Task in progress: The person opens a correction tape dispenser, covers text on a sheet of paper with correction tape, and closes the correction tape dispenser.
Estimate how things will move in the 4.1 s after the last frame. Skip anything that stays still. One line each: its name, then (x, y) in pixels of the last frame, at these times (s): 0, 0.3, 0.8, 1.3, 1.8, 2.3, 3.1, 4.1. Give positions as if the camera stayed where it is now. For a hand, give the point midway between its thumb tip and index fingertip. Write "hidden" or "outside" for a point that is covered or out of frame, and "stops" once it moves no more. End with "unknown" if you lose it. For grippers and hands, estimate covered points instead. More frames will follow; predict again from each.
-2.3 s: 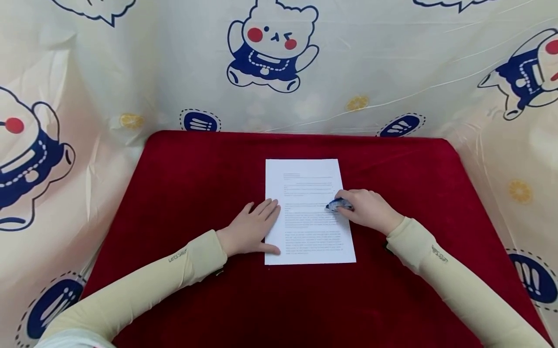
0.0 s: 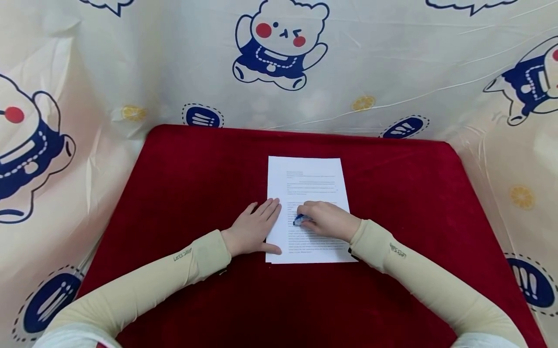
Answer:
blue correction tape dispenser: (303, 219) (303, 220) (309, 220) (317, 220) (327, 220) (337, 219) (352, 219) (314, 219)
right hand: (292, 224) (293, 224) (300, 224) (309, 225) (318, 224) (328, 224) (343, 223) (305, 225)

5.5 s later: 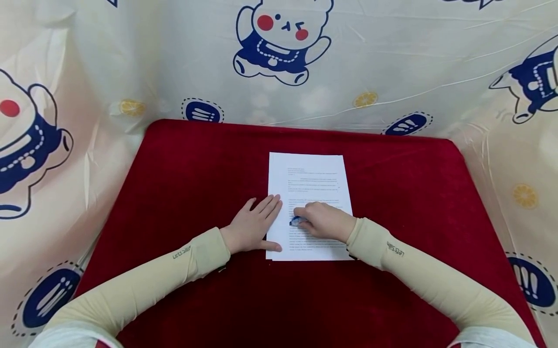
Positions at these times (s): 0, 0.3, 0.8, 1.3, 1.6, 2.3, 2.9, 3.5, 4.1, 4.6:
blue correction tape dispenser: (299, 220) (302, 220) (313, 220) (322, 219) (324, 220) (304, 222) (297, 225) (300, 225) (311, 225) (323, 225)
right hand: (291, 225) (295, 225) (305, 225) (316, 225) (318, 225) (295, 227) (290, 230) (294, 229) (305, 230) (318, 230)

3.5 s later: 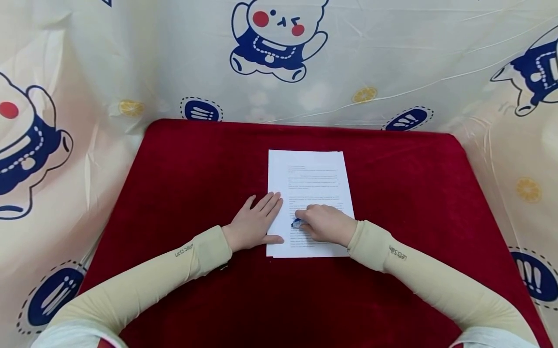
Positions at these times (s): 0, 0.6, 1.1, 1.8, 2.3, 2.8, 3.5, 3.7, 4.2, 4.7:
blue correction tape dispenser: (299, 222) (310, 222) (323, 222) (338, 221) (348, 221) (356, 220) (352, 216) (340, 215) (310, 218) (298, 225)
right hand: (293, 226) (304, 228) (317, 228) (332, 227) (341, 227) (348, 225) (345, 222) (334, 221) (303, 225) (292, 230)

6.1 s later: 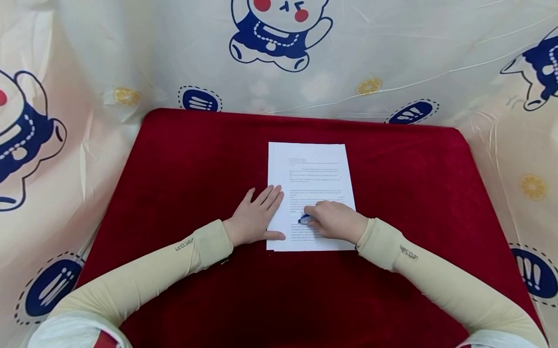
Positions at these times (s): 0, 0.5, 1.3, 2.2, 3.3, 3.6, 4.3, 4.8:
blue correction tape dispenser: (307, 218) (318, 219) (335, 219) (358, 218) (342, 220) (340, 214) (350, 201) (345, 199)
right hand: (302, 224) (313, 225) (331, 224) (352, 222) (336, 225) (335, 217) (342, 206) (337, 204)

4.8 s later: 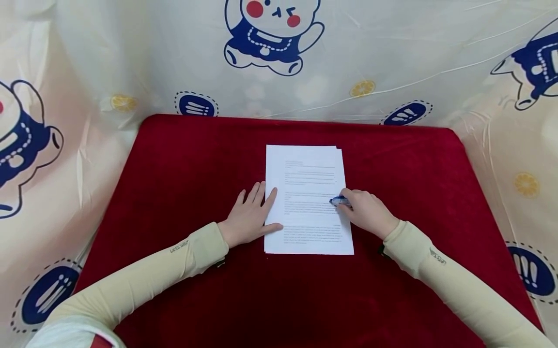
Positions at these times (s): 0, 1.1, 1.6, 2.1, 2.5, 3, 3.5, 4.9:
blue correction tape dispenser: (341, 200) (336, 198) (336, 197) (336, 197) (336, 197) (335, 197) (335, 197) (318, 221)
right hand: (333, 205) (328, 203) (328, 202) (327, 202) (327, 202) (327, 202) (328, 200) (308, 227)

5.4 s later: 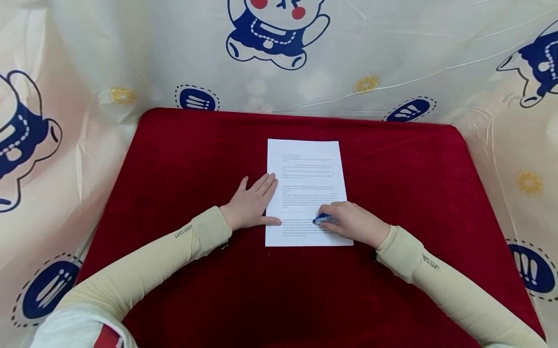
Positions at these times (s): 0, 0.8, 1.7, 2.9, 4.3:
blue correction tape dispenser: (323, 218) (312, 223) (320, 223) (347, 221) (299, 223)
right hand: (313, 226) (303, 229) (315, 228) (340, 226) (293, 228)

